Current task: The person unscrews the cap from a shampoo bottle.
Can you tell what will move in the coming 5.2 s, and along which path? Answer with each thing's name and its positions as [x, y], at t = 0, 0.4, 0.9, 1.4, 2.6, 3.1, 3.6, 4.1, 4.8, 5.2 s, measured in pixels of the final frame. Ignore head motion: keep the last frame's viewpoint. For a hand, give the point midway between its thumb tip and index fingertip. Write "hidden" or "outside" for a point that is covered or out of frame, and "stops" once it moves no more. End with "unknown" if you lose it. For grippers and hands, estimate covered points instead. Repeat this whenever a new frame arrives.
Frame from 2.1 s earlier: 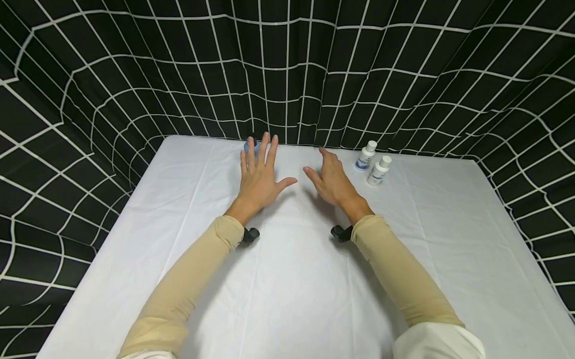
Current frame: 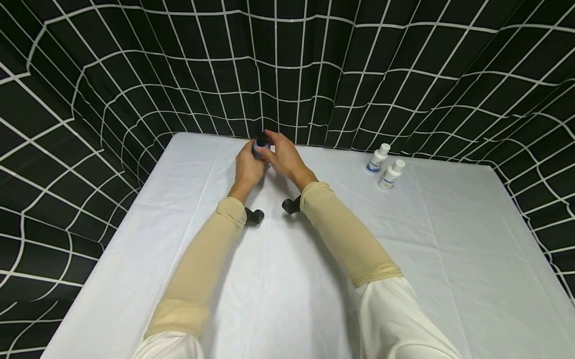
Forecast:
blue shampoo bottle: [259, 152] [260, 153] [270, 158] [289, 161] [319, 175] [318, 174] [316, 174] [317, 177] stops
black bottle cap: [261, 140] [265, 141] [278, 147] [295, 148] [328, 161] [328, 160] [329, 162] [330, 164] [328, 167] [333, 165]
left hand: [265, 147] [269, 150] [281, 156] [297, 158] [333, 174] [333, 173] [330, 173] [332, 176] stops
right hand: [267, 138] [269, 139] [281, 145] [298, 147] [331, 160] [332, 159] [326, 159] [325, 163] [326, 163] [331, 163]

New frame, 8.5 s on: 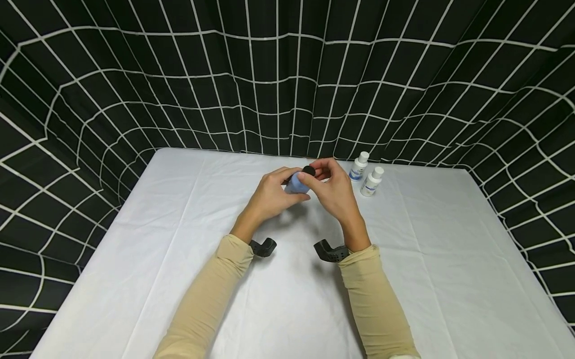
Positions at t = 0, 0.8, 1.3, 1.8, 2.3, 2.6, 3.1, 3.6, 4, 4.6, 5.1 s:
blue shampoo bottle: [297, 183] [297, 181] [298, 182] [297, 181] [299, 185] [298, 184] [299, 184] [299, 183] [298, 184] [297, 181] [276, 165]
left hand: [313, 183] [312, 183] [312, 183] [312, 183] [314, 185] [312, 184] [314, 185] [312, 184] [313, 184] [311, 181] [288, 160]

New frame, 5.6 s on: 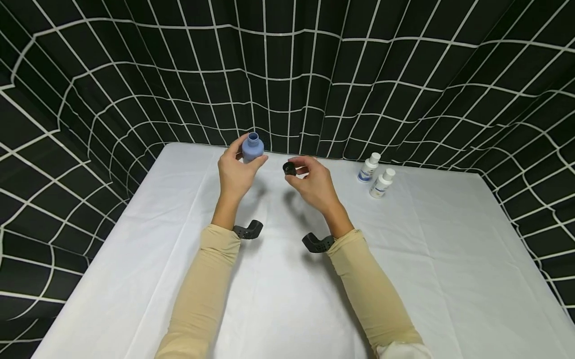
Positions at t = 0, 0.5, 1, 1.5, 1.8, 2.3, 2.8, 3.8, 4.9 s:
blue shampoo bottle: [252, 150] [234, 155] [232, 165] [232, 166] [232, 166] [236, 171] stops
black bottle cap: [289, 169] [267, 175] [259, 181] stops
left hand: [262, 145] [244, 151] [241, 162] [240, 164] [240, 162] [238, 148] [252, 143] [325, 164] [387, 179]
right hand: [293, 168] [272, 175] [263, 184] [263, 185] [264, 184] [284, 180] [323, 169] [409, 161] [404, 167]

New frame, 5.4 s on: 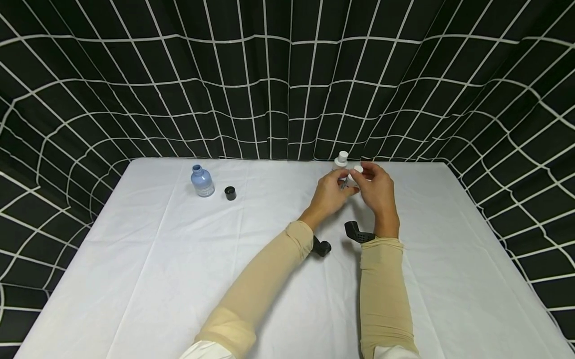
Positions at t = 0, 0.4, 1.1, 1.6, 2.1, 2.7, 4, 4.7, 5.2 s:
small white capped bottle: [353, 179] [352, 180] [338, 179] [320, 176] [309, 177] [299, 177] [297, 182] [298, 192] [296, 182]
left hand: [361, 180] [360, 180] [348, 178] [332, 175] [322, 177] [315, 177] [312, 183] [310, 192] [311, 183]
right hand: [363, 167] [362, 169] [348, 164] [329, 163] [317, 163] [309, 163] [304, 170] [303, 178] [306, 167]

